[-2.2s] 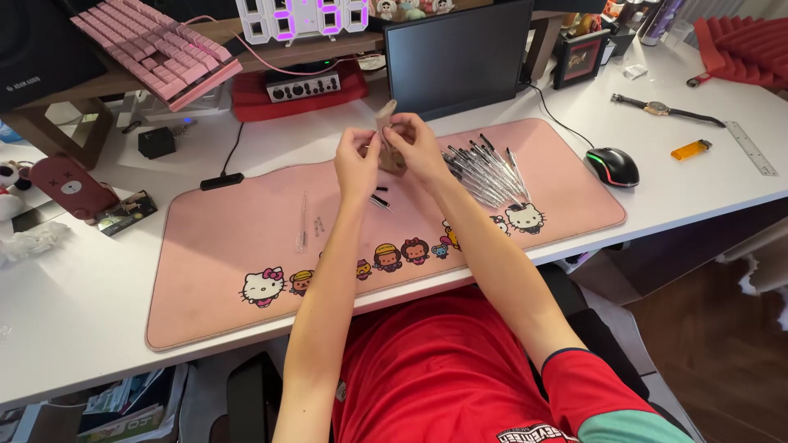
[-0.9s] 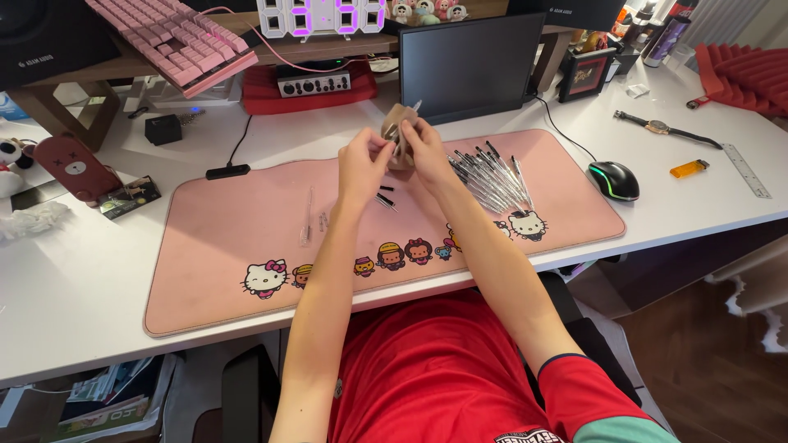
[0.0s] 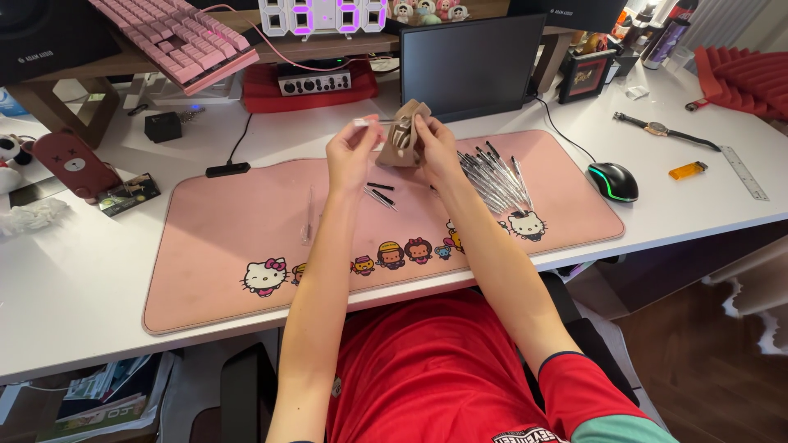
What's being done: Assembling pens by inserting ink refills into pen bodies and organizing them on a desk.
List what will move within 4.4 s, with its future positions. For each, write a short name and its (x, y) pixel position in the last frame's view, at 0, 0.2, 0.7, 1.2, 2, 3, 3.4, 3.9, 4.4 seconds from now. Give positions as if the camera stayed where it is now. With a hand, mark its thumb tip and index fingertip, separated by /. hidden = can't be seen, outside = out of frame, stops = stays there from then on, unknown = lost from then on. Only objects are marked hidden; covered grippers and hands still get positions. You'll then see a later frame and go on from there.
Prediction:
brown cleaning cloth: (403, 135) (405, 134) (395, 132) (414, 124) (415, 125) (411, 132) (404, 131) (383, 153) (370, 146)
clear pen barrel: (374, 122) (354, 118) (383, 136) (398, 135) (399, 134) (391, 130) (368, 121) (283, 61) (273, 89)
left hand: (377, 123)/(376, 116) (351, 114)/(359, 111) (388, 129)/(373, 131) (395, 141)/(393, 140) (393, 143)/(394, 143) (395, 130)/(394, 126) (376, 116)/(378, 115) (280, 87)/(276, 84) (266, 107)/(262, 106)
right hand: (416, 115)/(412, 128) (415, 114)/(412, 125) (398, 124)/(395, 132) (428, 109)/(418, 115) (433, 107)/(424, 111) (424, 112)/(421, 123) (418, 111)/(417, 121) (383, 125)/(374, 127) (327, 209)/(335, 206)

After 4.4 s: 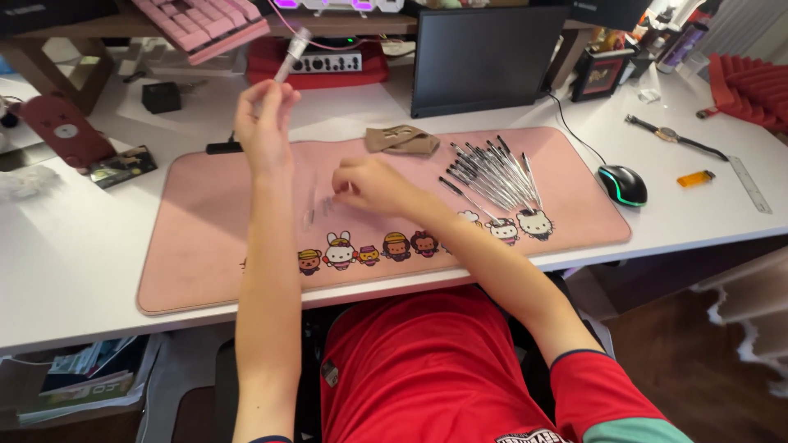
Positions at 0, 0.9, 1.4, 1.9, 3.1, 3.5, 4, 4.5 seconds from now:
clear pen barrel: (284, 68) (289, 80) (297, 80) (317, 92) (371, 114) (382, 125) (387, 156) (361, 140)
small metal spring: (325, 203) hidden hidden (368, 125) (402, 108) (404, 104) hidden hidden
left hand: (276, 86)/(271, 86) (275, 88)/(271, 86) (276, 85)/(273, 83) (288, 85)/(286, 86) (351, 119)/(343, 112) (371, 135)/(366, 137) (389, 152)/(391, 154) (363, 135)/(365, 136)
right hand: (333, 198)/(342, 195) (333, 199)/(340, 192) (340, 193)/(344, 188) (378, 138)/(365, 125) (407, 108)/(402, 101) (412, 105)/(404, 93) (385, 119)/(381, 105) (380, 128)/(374, 109)

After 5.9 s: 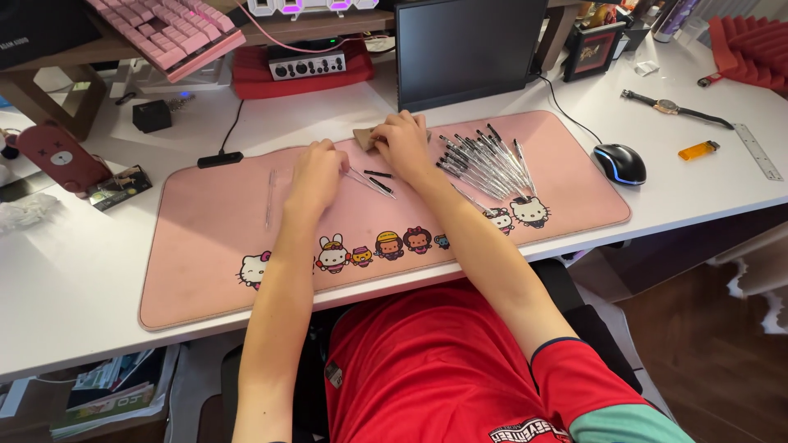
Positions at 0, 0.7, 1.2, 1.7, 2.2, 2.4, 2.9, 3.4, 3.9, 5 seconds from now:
brown cleaning cloth: (367, 138) (369, 138) (391, 123) (398, 111) (389, 114) (390, 114) (394, 115) (387, 115) (391, 116) (384, 118)
white ink refill: (366, 182) (369, 190) (344, 167) (385, 97) (393, 104) (395, 105) (390, 124) (391, 133) (392, 121) (384, 123)
left hand: (336, 173)/(344, 172) (343, 188)/(341, 187) (341, 165)/(343, 168) (372, 124)/(375, 110) (386, 139)/(389, 132) (390, 140)/(392, 135) (389, 139)/(387, 145) (386, 139)/(404, 126) (390, 125)/(398, 116) (386, 126)/(384, 126)
right hand: (378, 143)/(375, 138) (381, 143)/(378, 140) (397, 109)/(397, 103) (413, 99)/(412, 102) (391, 106)/(396, 107) (389, 109)/(392, 116) (399, 98)/(401, 110) (401, 102)/(396, 110) (405, 95)/(404, 109) (391, 104)/(390, 110)

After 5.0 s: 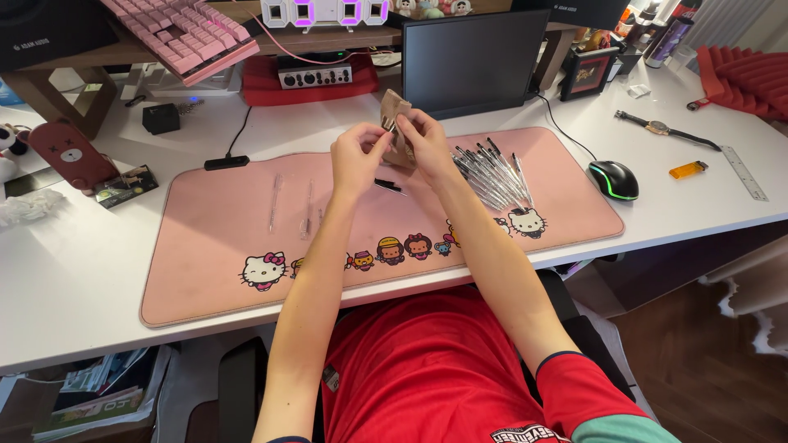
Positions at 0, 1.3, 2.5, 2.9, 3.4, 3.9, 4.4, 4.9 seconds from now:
brown cleaning cloth: (396, 127) (410, 144) stops
clear pen barrel: (273, 203) (273, 203) hidden (281, 171) (355, 179) (361, 189) stops
white ink refill: (390, 133) (369, 122) (414, 107) (414, 117) (407, 121) (395, 129) (398, 125) (393, 131)
left hand: (392, 136)/(390, 136) (364, 130)/(364, 133) (286, 174)/(266, 170) (287, 168)/(271, 173) (361, 148)/(363, 152) (370, 153)/(374, 161) stops
right hand: (397, 116)/(395, 122) (371, 142)/(358, 129) (406, 117)/(408, 108) (421, 111)/(418, 113) (414, 113)/(424, 90) (402, 115)/(409, 96) stops

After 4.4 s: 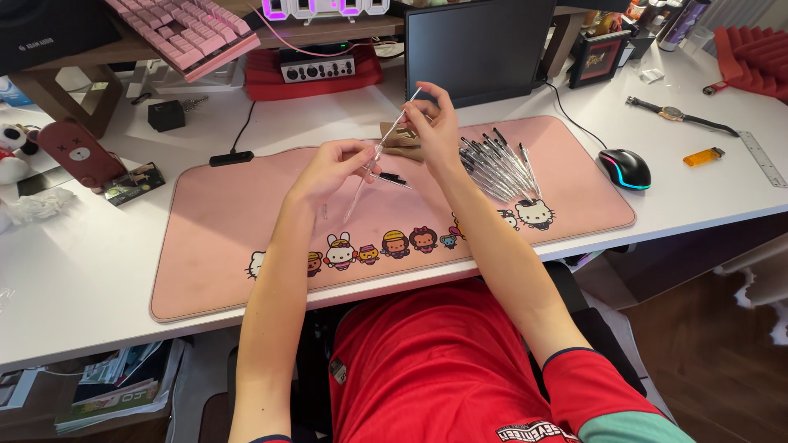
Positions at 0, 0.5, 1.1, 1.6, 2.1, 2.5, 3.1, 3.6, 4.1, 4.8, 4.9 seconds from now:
brown cleaning cloth: (401, 140) (401, 140) (401, 140) (401, 140) (401, 140) (401, 140) (401, 140) (384, 138) (391, 127) stops
clear pen barrel: (362, 183) (361, 183) (353, 177) (277, 153) (273, 172) (272, 182) (270, 199) stops
white ink refill: (399, 118) (394, 125) (355, 169) (277, 153) (273, 172) (272, 182) (270, 199) stops
black pen top: (389, 176) (389, 176) (389, 176) (389, 176) (383, 163) (379, 153) (371, 138) (352, 125) (368, 110) (389, 128) (391, 127)
left hand: (374, 150)/(380, 159) (374, 148)/(377, 153) (366, 137)/(368, 144) (289, 129)/(283, 135) (272, 171)/(270, 177) (281, 158)/(266, 156) (376, 144)/(369, 147) (352, 136)/(352, 140) (371, 120)/(369, 124) (396, 134)/(393, 136) (396, 135)/(393, 136)
right hand: (408, 105)/(416, 86) (404, 109)/(412, 89) (372, 130)/(365, 134) (375, 161)/(378, 154) (378, 173)/(382, 168) (383, 153)/(384, 153) (374, 125)/(376, 123) (391, 148)/(386, 137) (402, 108)/(403, 102) (395, 112)/(389, 118) (397, 113)/(394, 123)

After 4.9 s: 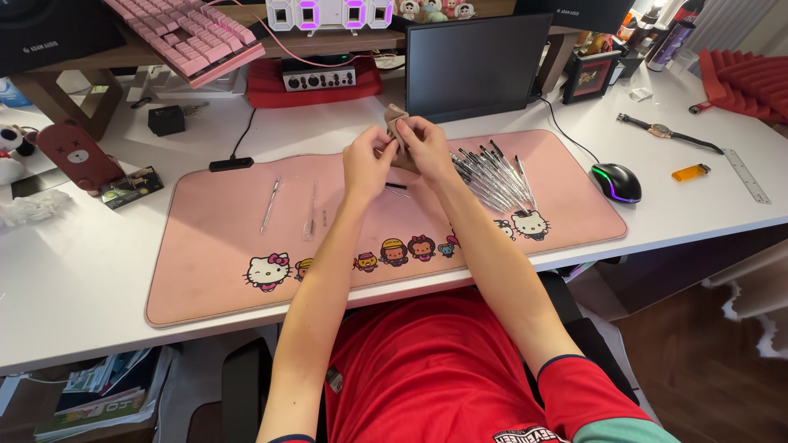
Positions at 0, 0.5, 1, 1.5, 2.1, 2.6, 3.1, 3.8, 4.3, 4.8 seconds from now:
black pen top: (390, 137) (389, 135) (388, 133) (375, 119) (380, 133) (394, 140) (395, 140) (397, 139) (393, 129) (366, 110)
left hand: (396, 144)/(392, 145) (391, 137)/(388, 137) (386, 131)/(381, 126) (364, 120)/(363, 116) (388, 130)/(376, 127) (402, 144)/(394, 138) (396, 140)/(401, 149) (397, 141)/(392, 151) (393, 131)/(404, 157) (361, 115)/(378, 137)
right hand: (396, 123)/(394, 133) (394, 124)/(396, 140) (393, 122)/(397, 140) (410, 112)/(408, 129) (389, 123)/(389, 140) (405, 114)/(406, 133) (408, 115)/(411, 131) (404, 115)/(405, 131) (405, 114)/(405, 130) (416, 115)/(413, 111)

